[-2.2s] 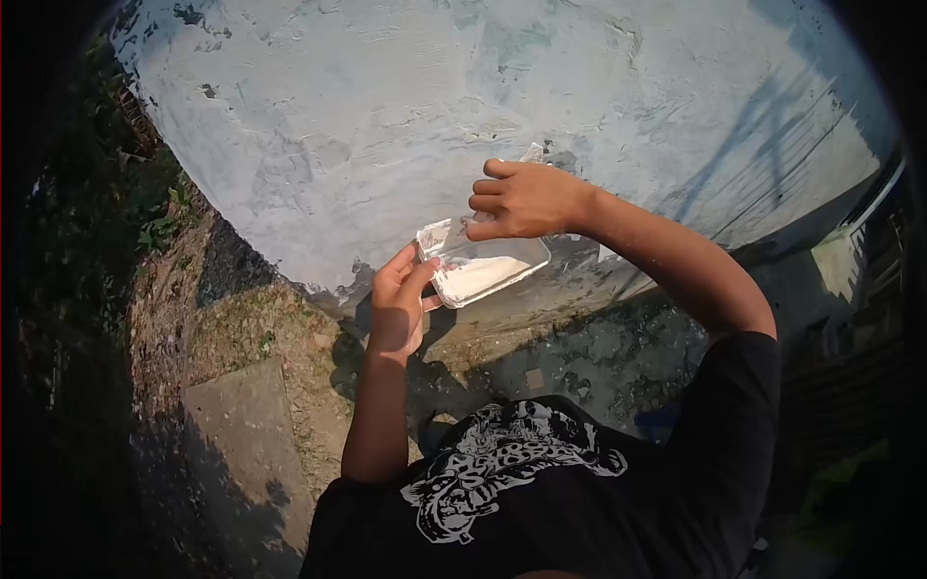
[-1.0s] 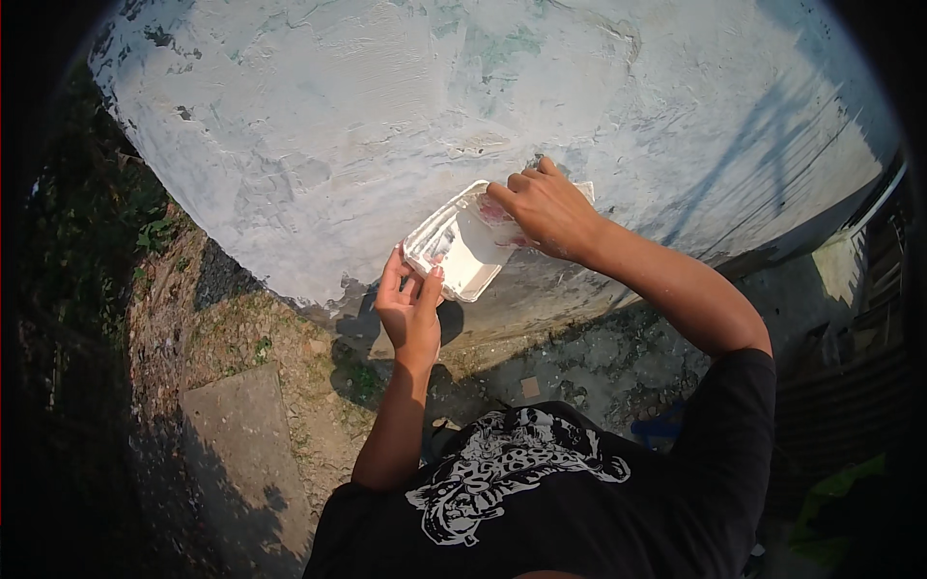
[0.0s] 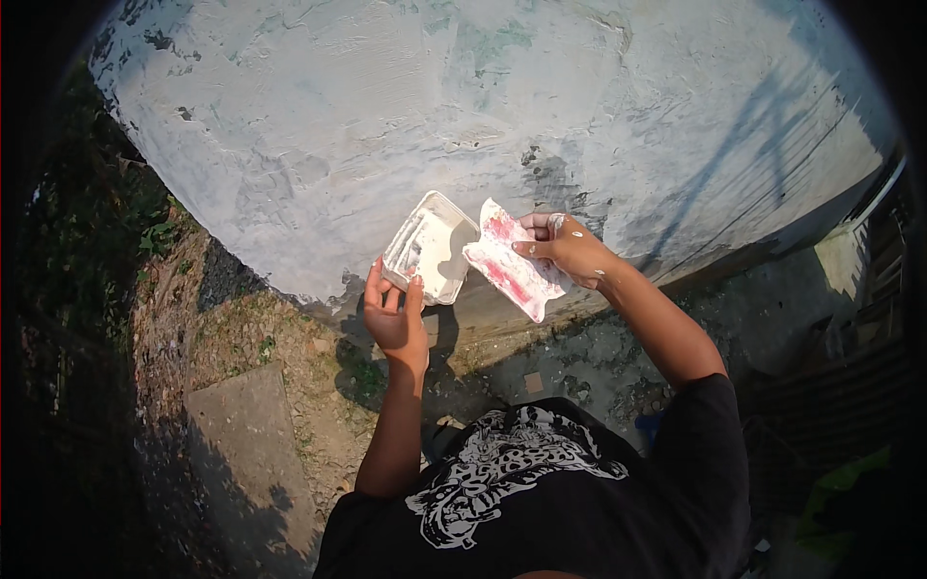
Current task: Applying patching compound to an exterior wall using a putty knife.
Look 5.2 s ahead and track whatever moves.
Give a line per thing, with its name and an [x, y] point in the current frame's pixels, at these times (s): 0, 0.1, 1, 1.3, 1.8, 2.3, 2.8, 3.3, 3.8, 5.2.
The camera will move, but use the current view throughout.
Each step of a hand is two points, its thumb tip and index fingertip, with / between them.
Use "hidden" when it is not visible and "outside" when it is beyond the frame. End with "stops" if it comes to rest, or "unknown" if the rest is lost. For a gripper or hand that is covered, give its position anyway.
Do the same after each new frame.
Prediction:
clear plastic tub of white patching compound: [432, 249] [423, 253] [392, 283] [415, 250] [398, 260] [388, 262] [401, 259] [401, 260] [396, 271] [386, 266]
pink putty scraper smeared with white compound: [514, 262] [523, 249] [527, 184] [513, 235] [557, 167] [564, 189] [507, 230] [503, 241] [533, 224] [532, 233]
left hand: [416, 282]/[381, 263] [407, 284]/[375, 268] [374, 313]/[350, 299] [389, 279]/[366, 264] [375, 290]/[349, 277] [362, 294]/[337, 284] [376, 294]/[347, 280] [374, 292]/[348, 278] [367, 304]/[342, 288] [354, 299]/[336, 286]
right hand: [517, 248]/[508, 235] [536, 238]/[527, 226] [507, 210]/[514, 189] [508, 258]/[504, 237] [545, 198]/[554, 166] [551, 221]/[559, 187] [515, 258]/[509, 233] [497, 268]/[492, 244] [519, 247]/[528, 223] [529, 259]/[527, 235]

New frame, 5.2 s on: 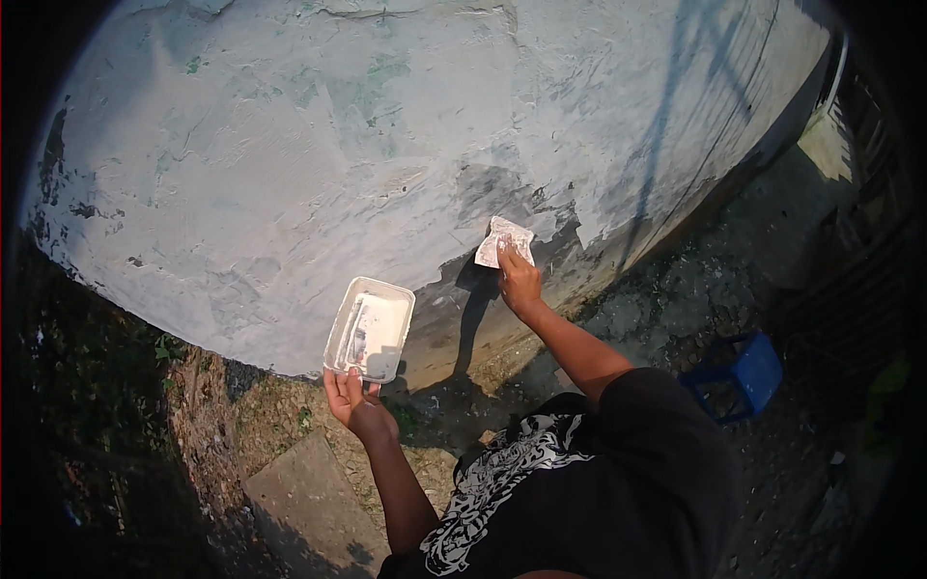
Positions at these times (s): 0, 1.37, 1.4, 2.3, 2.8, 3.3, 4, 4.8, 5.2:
clear plastic tub of white patching compound: [369, 330] [368, 328] [368, 329] [374, 330] [358, 332] [335, 333] [366, 355] [351, 375] [353, 373]
pink putty scraper smeared with white compound: [505, 243] [554, 179] [549, 177] [488, 265] [504, 188] [510, 166] [366, 363] [370, 358] [384, 345]
left hand: [349, 372]/[331, 363] [351, 370]/[329, 359] [350, 371]/[328, 361] [350, 368]/[332, 356] [333, 372]/[317, 357] [310, 374]/[299, 354] [338, 390]/[324, 346] [341, 405]/[320, 366] [350, 403]/[325, 368]
right hand: [511, 270]/[501, 247] [549, 224]/[543, 197] [550, 218]/[544, 191] [495, 290]/[489, 267] [500, 219]/[504, 192] [513, 192]/[513, 169] [385, 359]/[360, 345] [397, 361]/[397, 355] [410, 345]/[409, 336]

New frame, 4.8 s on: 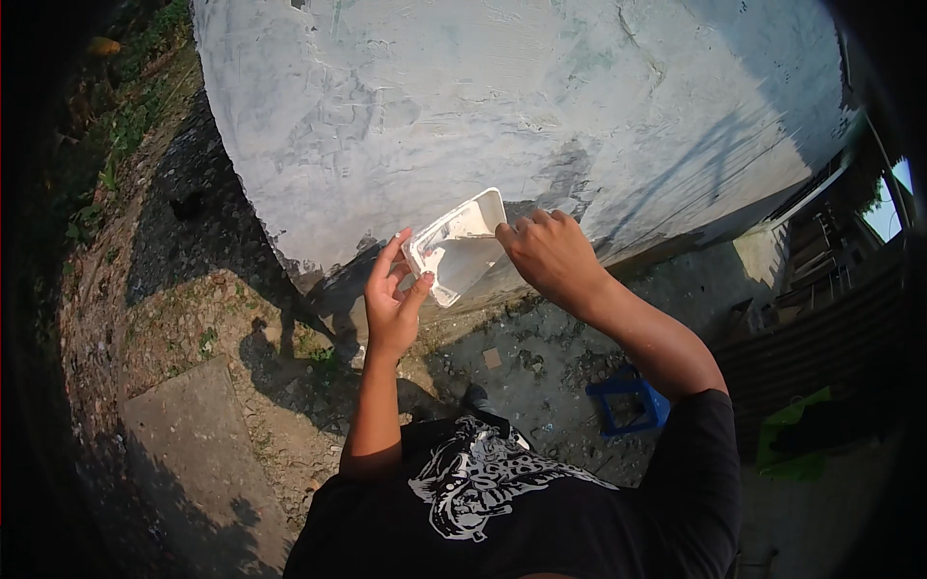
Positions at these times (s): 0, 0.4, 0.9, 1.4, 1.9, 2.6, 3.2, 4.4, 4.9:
clear plastic tub of white patching compound: [458, 246] [459, 246] [454, 245] [472, 247] [454, 261] [362, 271] [379, 257] [361, 259] [378, 253]
pink putty scraper smeared with white compound: [485, 236] [487, 233] [474, 265] [499, 287] [519, 299] [518, 231] [520, 248] [478, 220] [549, 216]
left hand: [434, 274]/[408, 231] [441, 276]/[413, 235] [441, 279]/[408, 240] [462, 290]/[430, 251] [427, 289]/[403, 256] [330, 298]/[309, 275] [340, 273]/[328, 249] [325, 280]/[307, 261] [341, 270]/[320, 252]
right hand: [520, 244]/[521, 239] [522, 238]/[518, 232] [505, 260]/[493, 251] [504, 273]/[499, 267] [526, 292]/[511, 280] [505, 242]/[505, 245] [511, 258]/[512, 258] [476, 245]/[479, 230] [538, 223]/[545, 217]

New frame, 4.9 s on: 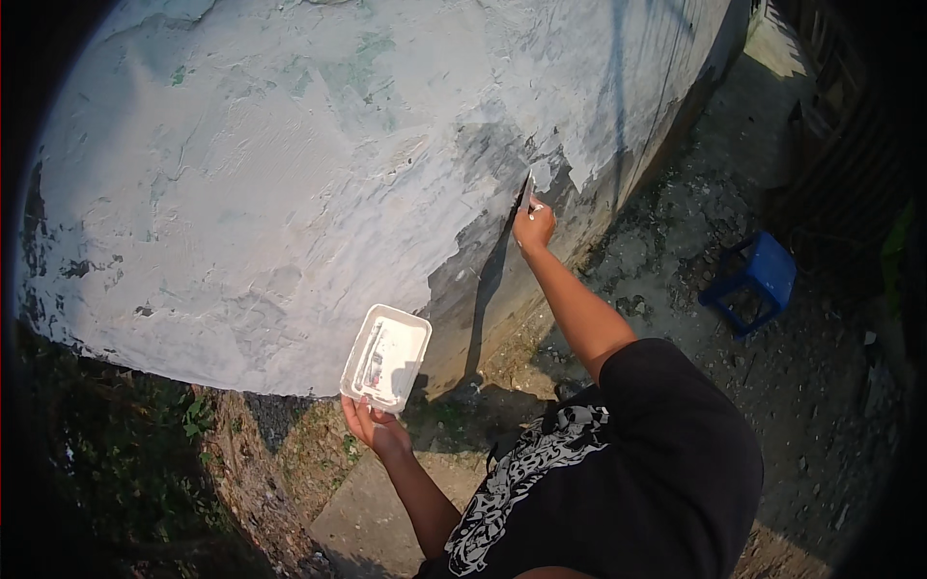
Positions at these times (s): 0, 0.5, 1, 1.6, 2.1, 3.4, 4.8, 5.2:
clear plastic tub of white patching compound: [387, 358] [368, 356] [357, 385] [364, 381] [372, 363] [421, 331] [446, 325] [436, 320]
pink putty scraper smeared with white compound: [530, 193] [485, 244] [436, 275] [505, 213] [426, 292] [427, 350] [460, 270] [484, 275]
left hand: [362, 399]/[345, 386] [344, 398]/[331, 387] [340, 428]/[326, 415] [345, 425]/[332, 412] [353, 405]/[335, 396] [385, 359]/[375, 339] [406, 343]/[410, 329] [400, 345]/[399, 328]
right hand: [523, 209]/[527, 195] [499, 266]/[491, 248] [431, 296]/[433, 275] [503, 233]/[507, 218] [441, 297]/[432, 288] [451, 332]/[431, 333] [469, 272]/[462, 261] [489, 269]/[482, 256]

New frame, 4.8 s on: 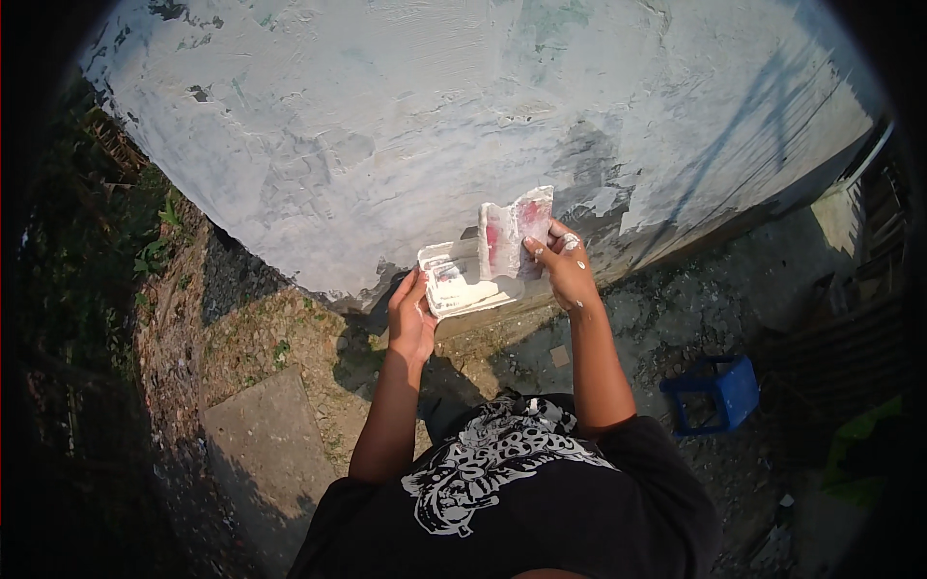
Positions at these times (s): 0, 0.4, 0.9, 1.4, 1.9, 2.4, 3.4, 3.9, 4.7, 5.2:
clear plastic tub of white patching compound: [466, 278] [462, 268] [447, 271] [347, 296] [299, 340] [278, 349] [309, 340] [293, 339] [294, 345] [299, 346]
pink putty scraper smeared with white compound: [514, 234] [525, 253] [523, 258] [506, 274] [427, 299] [386, 304] [426, 279] [352, 300] [377, 306] [372, 287]
left hand: [422, 275]/[430, 265] [419, 273]/[422, 257] [405, 288]/[394, 265] [302, 325]/[305, 308] [260, 349]/[266, 332] [244, 356]/[249, 340] [270, 337]/[279, 323] [259, 331]/[271, 319] [260, 339]/[270, 326] [268, 343]/[277, 326]
right hand: [522, 241]/[519, 229] [533, 249]/[531, 236] [529, 255]/[529, 241] [509, 277]/[511, 273] [424, 306]/[434, 297] [380, 311]/[390, 303] [422, 301]/[430, 279] [372, 318]/[367, 298] [375, 326]/[382, 308] [372, 309]/[374, 290]

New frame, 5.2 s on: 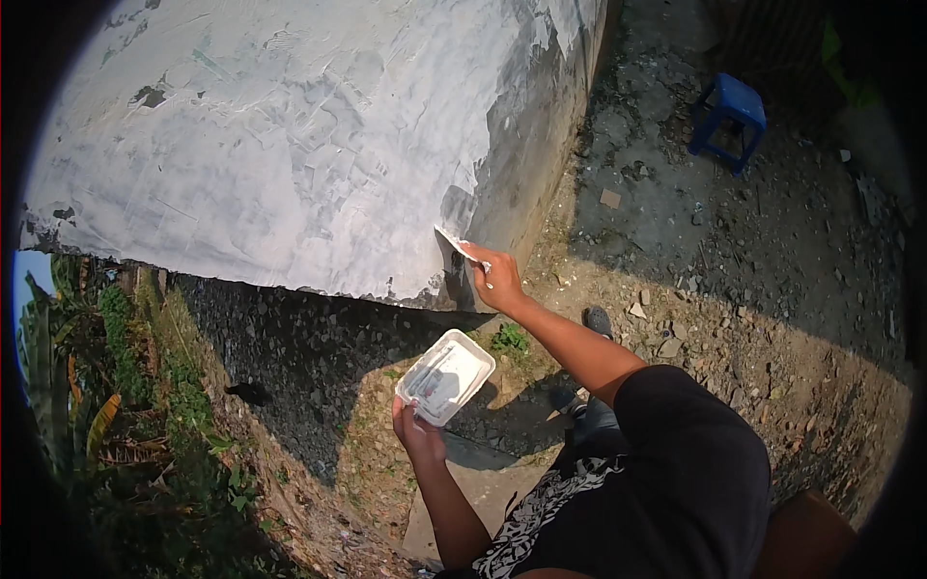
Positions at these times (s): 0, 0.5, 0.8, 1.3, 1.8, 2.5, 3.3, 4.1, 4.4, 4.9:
clear plastic tub of white patching compound: [445, 376] [460, 359] [447, 354] [458, 334] [468, 324] [465, 333] [448, 390] [405, 390] [403, 421] [371, 460]
pink putty scraper smeared with white compound: [458, 246] [498, 172] [466, 229] [488, 172] [521, 177] [537, 167] [492, 228] [410, 379] [364, 455] [384, 459]
left hand: [417, 404]/[406, 386] [428, 386]/[417, 366] [416, 383]/[407, 366] [422, 367]/[416, 347] [434, 353]/[425, 338] [427, 368]/[419, 348] [417, 423]/[408, 405] [371, 424]/[352, 403] [368, 445]/[345, 425] [356, 480]/[327, 465]
right hand: [476, 265]/[463, 244] [499, 198]/[497, 183] [478, 251]/[469, 229] [496, 198]/[488, 174] [521, 201]/[518, 183] [523, 194]/[520, 187] [490, 248]/[489, 231] [446, 376]/[415, 368] [386, 452]/[370, 444] [399, 440]/[381, 436]

